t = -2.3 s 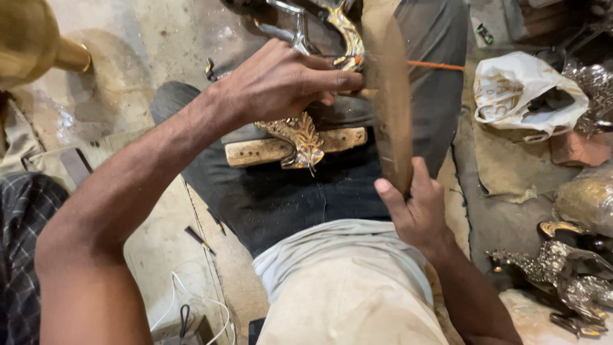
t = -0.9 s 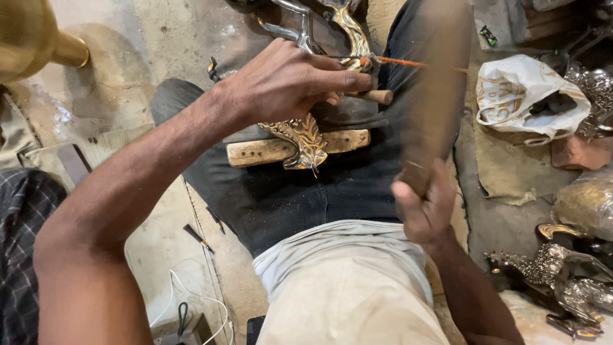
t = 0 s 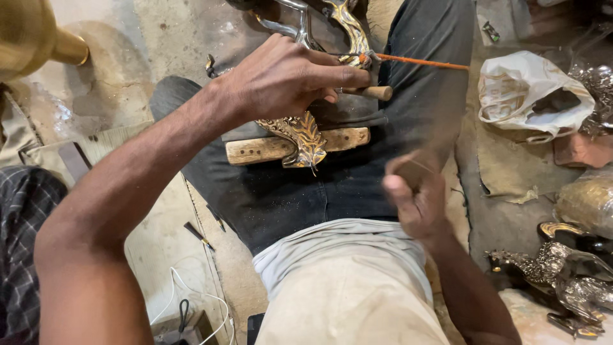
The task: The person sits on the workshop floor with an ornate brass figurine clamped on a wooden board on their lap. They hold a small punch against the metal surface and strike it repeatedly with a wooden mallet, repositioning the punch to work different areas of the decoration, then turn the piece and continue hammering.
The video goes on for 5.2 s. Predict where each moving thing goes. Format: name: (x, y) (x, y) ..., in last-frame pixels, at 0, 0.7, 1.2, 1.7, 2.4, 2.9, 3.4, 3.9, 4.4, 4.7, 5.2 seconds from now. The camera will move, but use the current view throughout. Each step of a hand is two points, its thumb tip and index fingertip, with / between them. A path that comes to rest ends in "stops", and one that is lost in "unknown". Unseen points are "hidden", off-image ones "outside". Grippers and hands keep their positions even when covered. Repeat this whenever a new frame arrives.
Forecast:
long wooden mallet stick: (445, 105) (442, 92) (416, 81) (404, 90) (528, 115) (530, 109) (505, 92) (462, 89) (443, 87) (494, 95) (445, 86)
small punch with wooden handle: (364, 91) (338, 55) (371, 82) (367, 83) (369, 87) stops
left hand: (317, 89)/(367, 76) (339, 72)/(359, 28) (338, 91)/(384, 63) (329, 87)/(377, 68) (329, 93)/(377, 70) (327, 91)/(379, 69) (323, 92)/(380, 69) (329, 87)/(384, 66) (323, 88)/(383, 66) (335, 94)/(385, 68) (323, 91)/(382, 65)
right hand: (392, 181)/(397, 179) (400, 183)/(426, 166) (403, 164)/(431, 143) (396, 169)/(420, 143) (435, 182)/(456, 147) (446, 178)/(468, 142) (428, 169)/(451, 139) (430, 169)/(449, 155) (415, 167)/(437, 136) (439, 180)/(458, 145) (425, 166)/(443, 140)

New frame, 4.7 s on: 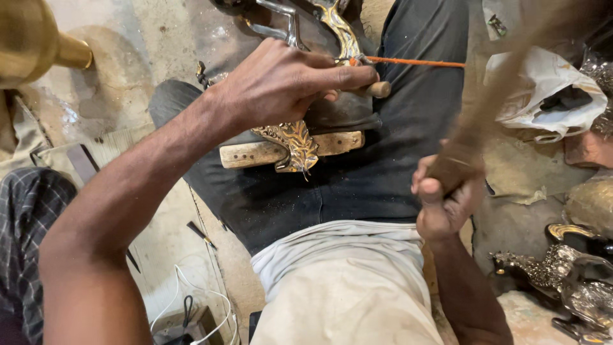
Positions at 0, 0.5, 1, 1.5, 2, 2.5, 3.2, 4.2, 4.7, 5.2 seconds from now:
long wooden mallet stick: (493, 96) (443, 87) (413, 95) (411, 97) (465, 75) (413, 69) (440, 78) (532, 59) (453, 68) (429, 99)
small punch with wooden handle: (365, 88) (366, 86) (365, 88) (362, 86) (363, 56) (362, 68) (366, 63) outside (372, 60) (371, 75)
left hand: (329, 96)/(377, 71) (317, 93)/(375, 67) (313, 92)/(376, 72) (315, 95)/(373, 69) (330, 75)/(374, 29) (332, 83)/(381, 40) (330, 77)/(381, 37) (315, 30)/outside (327, 75)/(370, 54) (337, 86)/(373, 65)
right hand: (436, 183)/(456, 147) (422, 169)/(441, 142) (412, 176)/(436, 145) (403, 175)/(428, 142) (421, 163)/(464, 137) (415, 147)/(453, 109) (441, 156)/(473, 116) (428, 135)/(461, 100) (426, 116)/(444, 114) (402, 159)/(403, 135)

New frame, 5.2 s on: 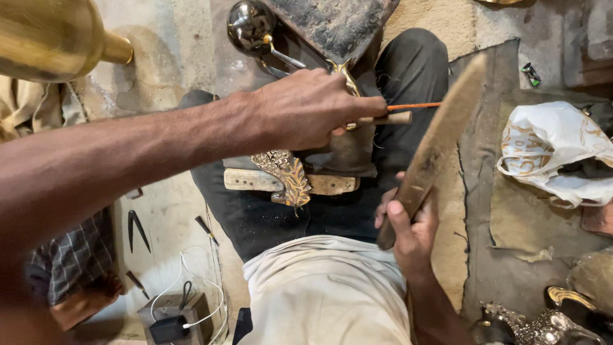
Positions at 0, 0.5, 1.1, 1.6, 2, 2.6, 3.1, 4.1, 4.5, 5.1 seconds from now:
long wooden mallet stick: (436, 149) (480, 155) (458, 160) (479, 181) (461, 167) (457, 150) (547, 154) (557, 166) (482, 152) (574, 157)
left hand: (343, 125)/(382, 111) (337, 122)/(379, 109) (338, 127)/(380, 112) (339, 129)/(381, 113) (342, 128)/(377, 117) (335, 129)/(371, 116) (336, 129)/(371, 110) (340, 129)/(375, 116) (333, 132)/(375, 118) (333, 129)/(378, 121)
right hand: (397, 203)/(406, 176) (402, 205)/(401, 192) (408, 213)/(411, 195) (402, 218)/(413, 195) (391, 217)/(395, 200) (424, 179)/(445, 178) (441, 166)/(458, 163) (476, 152)/(497, 149) (456, 163)/(469, 169) (468, 155)/(488, 155)

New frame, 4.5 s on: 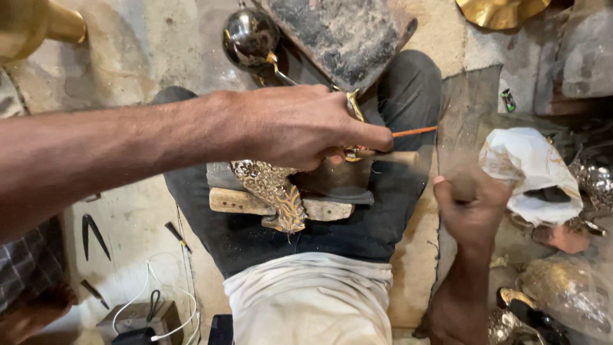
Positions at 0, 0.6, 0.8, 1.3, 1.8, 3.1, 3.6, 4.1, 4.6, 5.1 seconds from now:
long wooden mallet stick: (462, 172) (549, 193) (454, 179) (443, 114) (494, 126) (406, 101) (363, 116) (406, 124) (395, 111) (418, 89)
small punch with wooden handle: (385, 156) (385, 160) (382, 167) (289, 103) (289, 112) (325, 136) (315, 141) (326, 138) (325, 142) (338, 118)
orange cord with metal hook: (402, 133) (402, 133) (402, 133) (386, 130) (360, 192) (373, 175) stops
left hand: (332, 156)/(377, 147) (332, 153)/(379, 149) (333, 156)/(372, 153) (252, 123)/(282, 95) (249, 123)/(277, 113) (291, 150)/(324, 125) (300, 153)/(327, 124) (299, 153)/(327, 126) (300, 155)/(327, 130) (326, 133)/(346, 97)
right hand: (437, 180)/(449, 187) (454, 179)/(471, 180) (443, 184)/(448, 170) (394, 165)/(403, 133) (383, 215)/(389, 205) (426, 177)/(465, 147) (408, 195)/(437, 150) (406, 199)/(438, 148) (412, 203)/(443, 154) (443, 180)/(486, 130)

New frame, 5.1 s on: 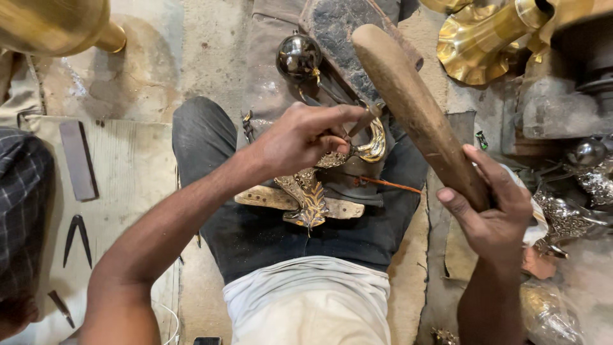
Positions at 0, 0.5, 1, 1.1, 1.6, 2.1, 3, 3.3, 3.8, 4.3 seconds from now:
long wooden mallet stick: (420, 115) (413, 120) (410, 115) (431, 97) (411, 114) (407, 110) (413, 114) (419, 114) (423, 117) (457, 99)
small punch with wooden handle: (357, 128) (360, 132) (362, 134) (366, 128) (364, 132) (363, 131) (363, 133) (365, 134) (366, 136) (361, 107)
left hand: (344, 142)/(368, 110) (343, 140)/(373, 111) (339, 139)/(377, 114) (341, 140)/(377, 111) (345, 139)/(373, 114) (351, 141)/(373, 109) (350, 143)/(376, 113) (348, 144)/(377, 116) (347, 145)/(376, 121) (348, 136)/(362, 94)
right hand: (440, 191)/(474, 150) (450, 186)/(478, 134) (456, 192)/(480, 143) (470, 185)/(499, 134) (458, 187)/(477, 131) (461, 182)/(483, 124) (477, 187)/(502, 137) (463, 187)/(489, 135) (459, 210)/(479, 160) (478, 196)/(520, 148)

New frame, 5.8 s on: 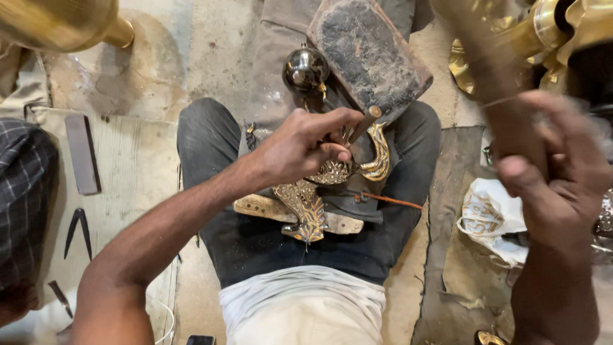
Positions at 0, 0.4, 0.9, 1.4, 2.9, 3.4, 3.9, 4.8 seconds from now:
long wooden mallet stick: (490, 81) (404, 113) (466, 125) (415, 135) (428, 144) (416, 136) (423, 143) (460, 153)
small punch with wooden handle: (360, 128) (357, 134) (362, 134) (361, 142) (372, 154) (369, 153) (372, 156) (382, 165)
left hand: (337, 144)/(361, 121) (346, 152)/(362, 120) (343, 151)/(372, 120) (349, 155)/(370, 130) (344, 167)/(376, 141) (344, 160)/(378, 136) (351, 170)/(381, 139) (353, 178)/(386, 156)
right hand: (498, 162)/(524, 102) (463, 182)/(484, 127) (466, 194)/(488, 141) (463, 207)/(491, 156) (448, 217)/(483, 179) (451, 215)/(487, 170) (452, 216)/(485, 180) (448, 236)/(459, 210)

